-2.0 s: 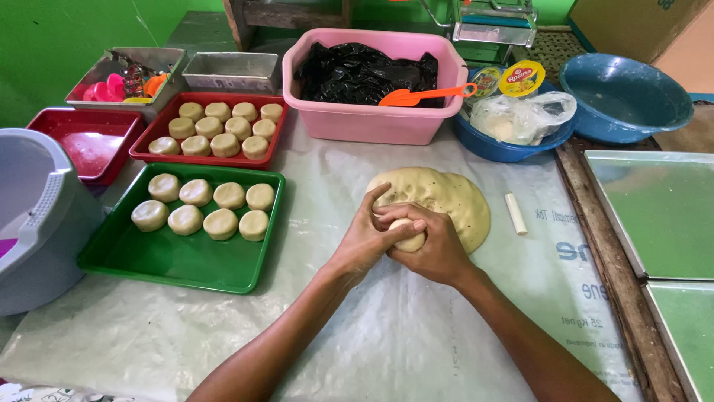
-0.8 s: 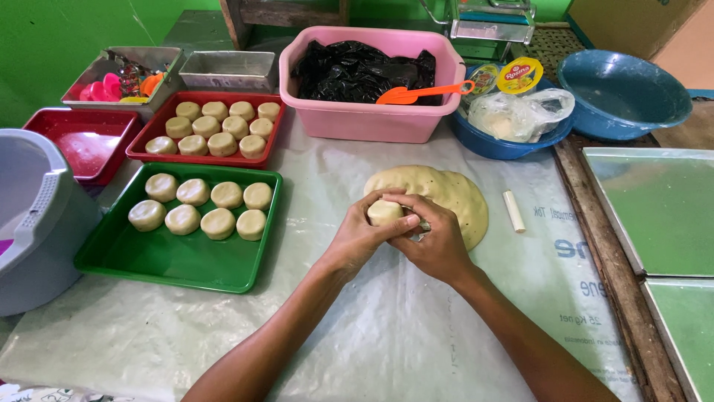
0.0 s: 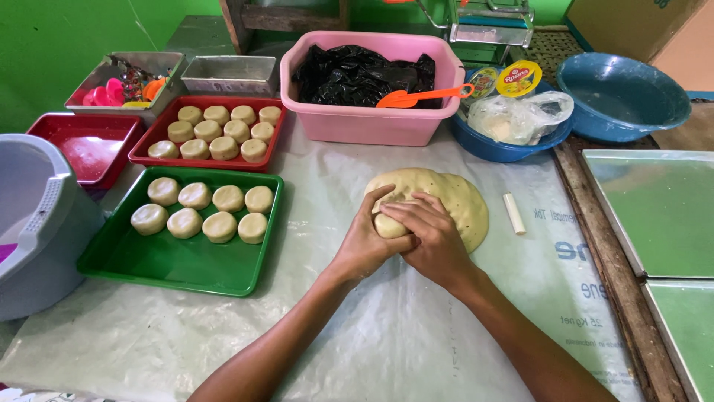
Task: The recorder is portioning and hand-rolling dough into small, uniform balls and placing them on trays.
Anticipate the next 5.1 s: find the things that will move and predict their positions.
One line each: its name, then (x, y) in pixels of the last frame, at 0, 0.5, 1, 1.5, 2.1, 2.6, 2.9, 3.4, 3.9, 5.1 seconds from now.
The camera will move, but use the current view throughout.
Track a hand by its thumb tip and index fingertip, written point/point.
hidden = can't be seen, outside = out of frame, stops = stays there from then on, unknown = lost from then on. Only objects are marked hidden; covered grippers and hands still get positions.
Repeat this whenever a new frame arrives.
round shaped dough ball: (390, 224) (390, 225) (386, 224) (386, 224) (387, 221) (390, 224) (393, 224) (412, 229) (416, 227) (397, 217)
left hand: (416, 243)/(392, 186) (416, 240)/(396, 183) (413, 241)/(390, 185) (417, 240)/(391, 185) (415, 235)/(390, 182) (414, 228)/(388, 176) (399, 208)/(380, 168) (419, 231)/(386, 174) (427, 238)/(390, 172) (406, 205)/(404, 187)
right hand: (394, 225)/(380, 207) (387, 231)/(382, 209) (379, 233)/(373, 213) (377, 234)/(377, 209) (389, 229)/(380, 208) (378, 252)/(376, 207) (378, 245)/(377, 204) (389, 242)/(389, 206) (388, 238)/(392, 203) (388, 235)/(391, 191)

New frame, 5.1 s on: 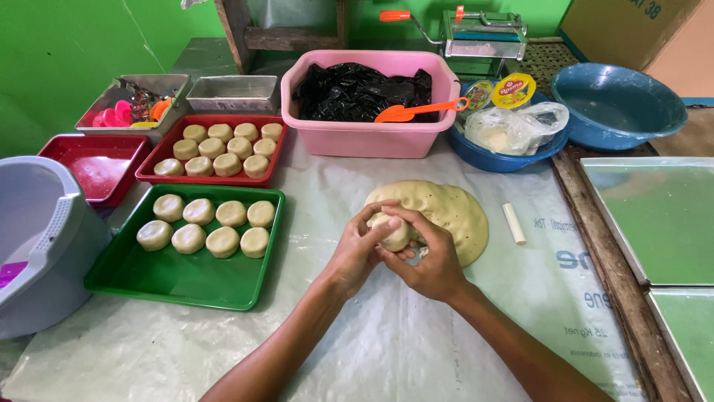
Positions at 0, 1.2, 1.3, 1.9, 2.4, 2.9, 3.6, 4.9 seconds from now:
round shaped dough ball: (389, 231) (387, 241) (389, 239) (382, 233) (387, 240) (405, 245) (405, 245) (389, 232)
left hand: (398, 219)/(396, 201) (417, 259)/(405, 249) (418, 258)/(405, 250) (414, 244)/(403, 226) (397, 225)/(387, 204) (422, 248)/(384, 198) (414, 237)/(387, 204) (423, 250)/(399, 199)
right hand: (380, 249)/(382, 206) (383, 246)/(375, 229) (383, 246)/(377, 230) (377, 258)/(376, 212) (372, 258)/(376, 224) (384, 255)/(385, 234) (382, 256)/(382, 238) (384, 242)/(385, 213)

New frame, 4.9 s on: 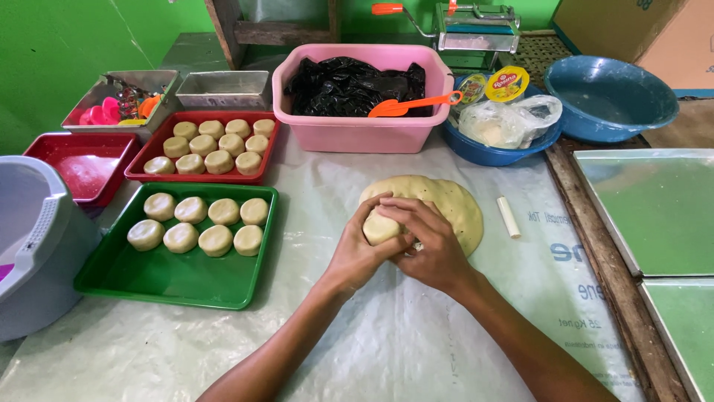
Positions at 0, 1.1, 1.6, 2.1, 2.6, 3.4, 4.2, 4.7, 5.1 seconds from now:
round shaped dough ball: (382, 227) hidden (377, 235) (379, 233) (376, 228) (400, 236) (404, 238) (382, 239) (442, 177)
left hand: (416, 245)/(392, 193) (416, 251)/(401, 242) (415, 249)/(399, 240) (410, 248)/(398, 236) (395, 218)/(386, 204) (414, 244)/(385, 198) (415, 253)/(386, 200) (401, 244)/(374, 179) (451, 243)/(428, 181)
right hand: (377, 237)/(378, 207) (372, 243)/(360, 230) (375, 241)/(364, 223) (382, 236)/(371, 214) (369, 254)/(379, 198) (375, 243)/(378, 220) (380, 243)/(382, 226) (404, 239)/(378, 224) (461, 182)/(462, 141)

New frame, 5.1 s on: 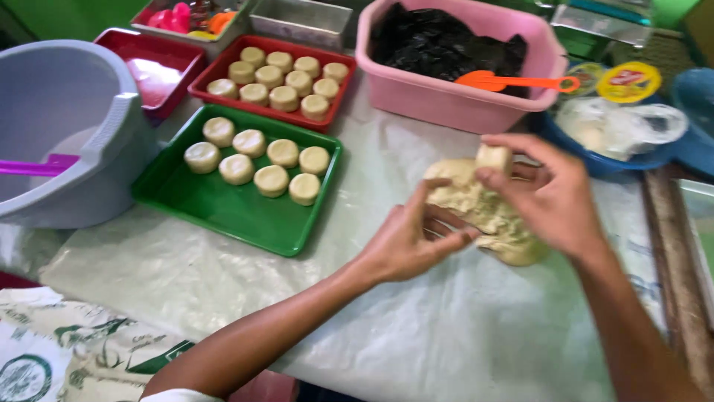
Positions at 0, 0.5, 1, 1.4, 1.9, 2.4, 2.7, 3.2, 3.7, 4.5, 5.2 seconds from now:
round shaped dough ball: (493, 163) (359, 129) (296, 129) (138, 323) stops
left hand: (472, 240)/(448, 181) (552, 323)/(548, 303) (551, 319)/(556, 303) (554, 335)/(557, 320) (518, 294)/(526, 272) (445, 280)/(455, 222) (446, 269)/(461, 233) (451, 249)/(449, 245) (442, 257)/(446, 243) (449, 269)/(448, 244) (475, 283)/(451, 242)
right hand: (482, 182)/(484, 142) (376, 167)/(363, 126) (307, 162)/(294, 137) (327, 144)/(321, 118) (536, 230)/(535, 211) (484, 239)/(481, 217) (463, 253)/(458, 229) (462, 271)/(454, 237) (472, 250)/(457, 236) (470, 250)/(464, 240) (477, 245)/(466, 238)

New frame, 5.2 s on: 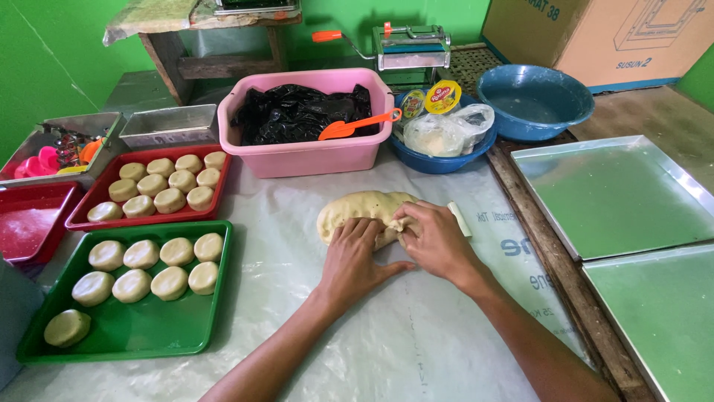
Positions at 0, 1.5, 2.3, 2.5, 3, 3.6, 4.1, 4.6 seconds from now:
rough handful of dough: (399, 226) (407, 223) (362, 253) (353, 238) (340, 230) (342, 239) (374, 235) (410, 232)
left hand: (408, 266)/(385, 233) (393, 243)/(385, 242) (358, 223)/(385, 217) (366, 227)/(371, 221) (352, 214)/(360, 214) (347, 203)/(345, 252) (314, 209)/(390, 233) (332, 216)/(383, 232)
right hand: (405, 231)/(394, 227) (396, 213)/(398, 204) (359, 257)/(373, 233) (366, 258)/(371, 211) (374, 239)/(370, 217) (370, 240)/(368, 222) (357, 250)/(359, 214) (392, 209)/(393, 237)

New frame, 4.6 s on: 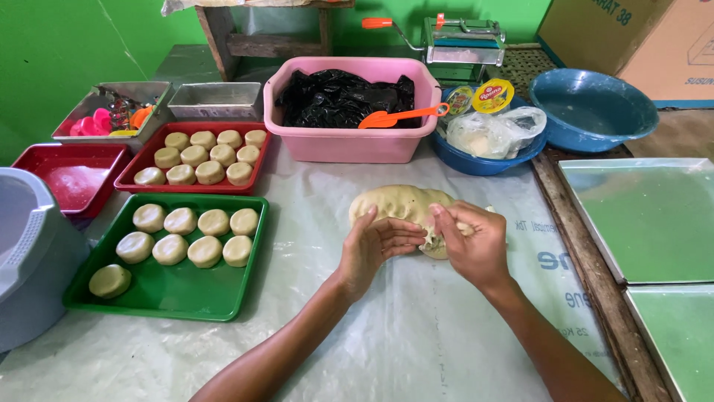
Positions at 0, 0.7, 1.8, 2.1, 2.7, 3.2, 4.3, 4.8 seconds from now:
rough handful of dough: (451, 230) (445, 233) (357, 227) (339, 227) (359, 233) (368, 238) (373, 240) (373, 244)
small pinch of dough: hidden hidden hidden hidden hidden hidden (409, 220) (432, 201)
left hand: (370, 206)/(418, 227) (384, 216)/(421, 235) (375, 209)/(386, 210) (341, 197)/(361, 229) (358, 208)/(375, 240) (368, 213)/(382, 244) (375, 217)/(387, 244) (377, 220)/(399, 228)
right hand: (434, 205)/(432, 234) (445, 200)/(446, 247) (390, 249)/(396, 213) (401, 254)/(397, 238) (405, 243)/(402, 235) (407, 231)/(406, 223) (412, 223)/(400, 213) (435, 207)/(439, 188)

